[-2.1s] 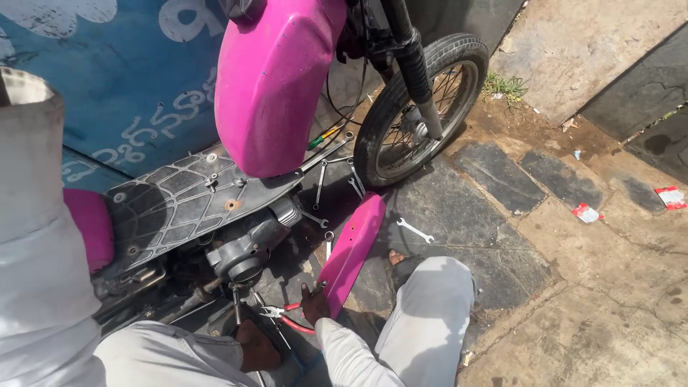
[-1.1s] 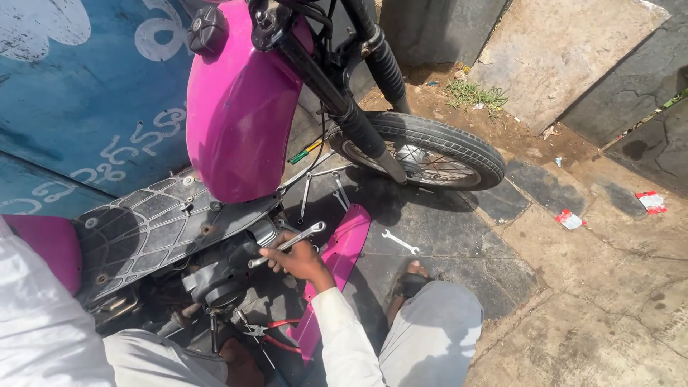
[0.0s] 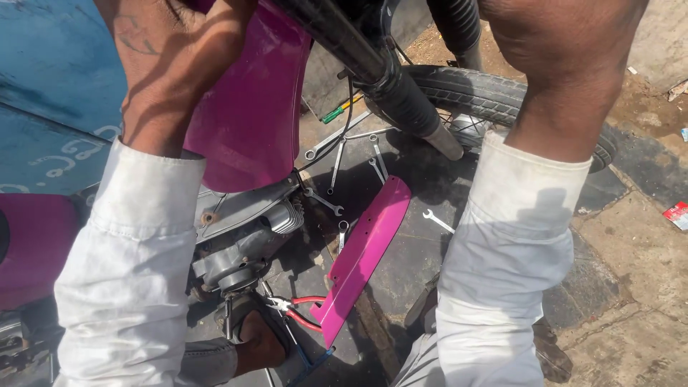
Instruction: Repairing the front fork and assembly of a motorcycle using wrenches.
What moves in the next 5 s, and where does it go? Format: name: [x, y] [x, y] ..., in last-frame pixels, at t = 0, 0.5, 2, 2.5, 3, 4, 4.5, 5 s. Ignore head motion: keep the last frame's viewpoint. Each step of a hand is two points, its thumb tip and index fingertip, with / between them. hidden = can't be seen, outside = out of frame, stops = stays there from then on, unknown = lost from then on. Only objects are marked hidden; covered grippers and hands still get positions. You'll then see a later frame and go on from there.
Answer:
motorcycle front fork, wheel and handlebar assembly: [403, 102] [396, 109] [407, 118] [409, 114] [411, 112] [347, 142] [326, 144] [327, 151]
left hand: [211, 12]/[210, 27] outside [252, 17]/outside unknown

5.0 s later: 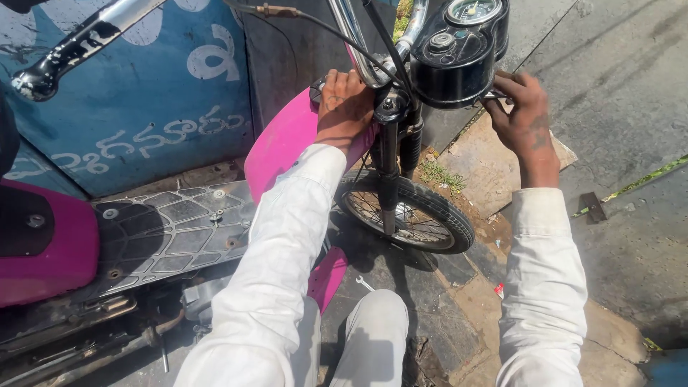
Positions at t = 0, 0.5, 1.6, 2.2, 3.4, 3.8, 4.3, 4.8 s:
silver double-ended ring wrench: [491, 95] [485, 101] [432, 113] [431, 110] [430, 103] [435, 106] hidden hidden
left hand: [368, 97]/[363, 88] [372, 89]/[371, 51] [366, 80]/[367, 74] [365, 80]/[369, 71] [366, 80]/[363, 80] [365, 80]/[364, 77] [367, 83]/[362, 83] [366, 88]/[362, 83]
right hand: [477, 100]/[488, 81] [469, 100]/[478, 93] [441, 123]/[450, 121] [439, 125]/[449, 124] [430, 116]/[440, 122] [436, 116]/[448, 122] [445, 95]/[448, 87] [454, 97]/[452, 96]

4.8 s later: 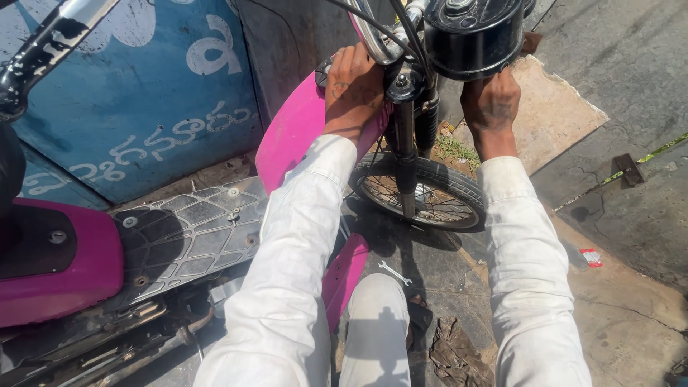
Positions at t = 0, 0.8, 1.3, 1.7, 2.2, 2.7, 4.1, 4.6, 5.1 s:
silver double-ended ring wrench: hidden hidden [518, 59] [515, 62] [507, 81] [499, 84] [471, 121] [448, 141] [445, 147]
motorcycle front fork, wheel and handlebar assembly: [405, 172] [407, 175] [409, 171] [407, 172] [406, 174] [406, 177] [404, 173] [416, 162] [423, 171]
left hand: [381, 68]/[376, 64] [379, 70]/[376, 69] [381, 69]/[377, 68] [381, 62]/[377, 63] [380, 65]/[378, 62] [376, 62]/[377, 48] [384, 66]/[389, 42] [424, 104]/[411, 23] [432, 89]/[406, 30]
right hand: [477, 70]/[474, 68] [486, 57]/[503, 44] [486, 50]/[524, 29] [528, 52]/[509, 41] [514, 92]/[500, 90] [369, 158]/[366, 155] [496, 134]/[480, 127] [469, 145]/[451, 138] [440, 106]/[430, 97]

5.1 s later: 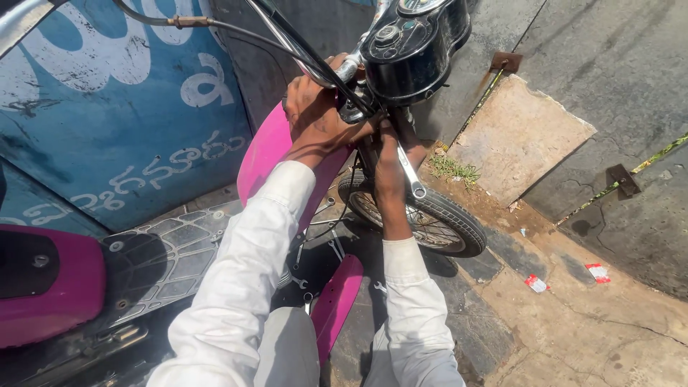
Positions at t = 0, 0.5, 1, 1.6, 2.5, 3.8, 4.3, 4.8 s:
silver double-ended ring wrench: [403, 161] [401, 157] [386, 174] [386, 190] hidden hidden hidden [481, 115]
motorcycle front fork, wheel and handlebar assembly: [381, 185] [390, 184] [424, 191] [409, 198] [420, 179] [377, 190] [386, 194] [396, 199]
left hand: [381, 107]/[351, 56] [378, 108]/[340, 84] [377, 110]/[346, 102] [335, 112]/[316, 113] [367, 102]/[344, 103] [356, 116]/[334, 116] unknown
right hand: [390, 123]/[382, 115] [388, 119]/[382, 106] [398, 124]/[398, 117] [394, 134]/[400, 124] [389, 105]/[372, 111] unknown

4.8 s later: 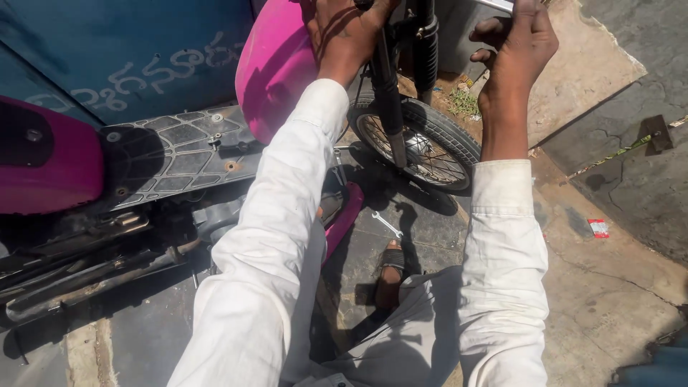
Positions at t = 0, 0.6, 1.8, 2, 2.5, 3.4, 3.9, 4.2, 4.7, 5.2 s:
silver double-ended ring wrench: [498, 4] outside [402, 16] [399, 22] [401, 23] [433, 8] [426, 7] [422, 6] [415, 5] [404, 8]
motorcycle front fork, wheel and handlebar assembly: [389, 110] [367, 99] stops
left hand: [386, 2]/outside [384, 36]/[387, 25] [330, 5]/outside [334, 19]/outside [330, 24]/outside [319, 29]/outside [345, 34]/outside [345, 40]/outside [359, 43]/[401, 1] [353, 41]/outside
right hand: [522, 3]/[501, 14] outside [416, 45]/[426, 43] [410, 42]/[421, 48] [405, 48]/[416, 58] [443, 23]/[446, 5] outside outside [426, 29]/[436, 15] [423, 38]/[427, 17]

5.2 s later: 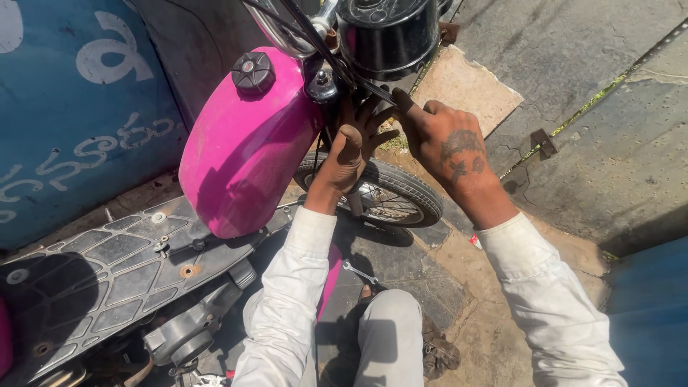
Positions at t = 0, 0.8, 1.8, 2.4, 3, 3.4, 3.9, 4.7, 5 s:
silver double-ended ring wrench: [378, 92] hidden [370, 89] hidden hidden [401, 84] [404, 86] [375, 89] hidden
left hand: [343, 134]/[363, 80] [377, 130]/[366, 75] [375, 134]/[361, 77] [364, 134]/[363, 76] [396, 140]/[363, 83] [388, 135]/[359, 79] [391, 130]/[365, 78] [374, 131]/[362, 76] [363, 138]/[361, 75]
right hand: [401, 118]/[402, 99] [413, 64]/[413, 55] [396, 123]/[388, 94] [408, 83]/[407, 78] [416, 66]/[422, 50] [413, 90]/[417, 79] [401, 91]/[408, 80] [401, 116]/[397, 100] [410, 83]/[406, 73]

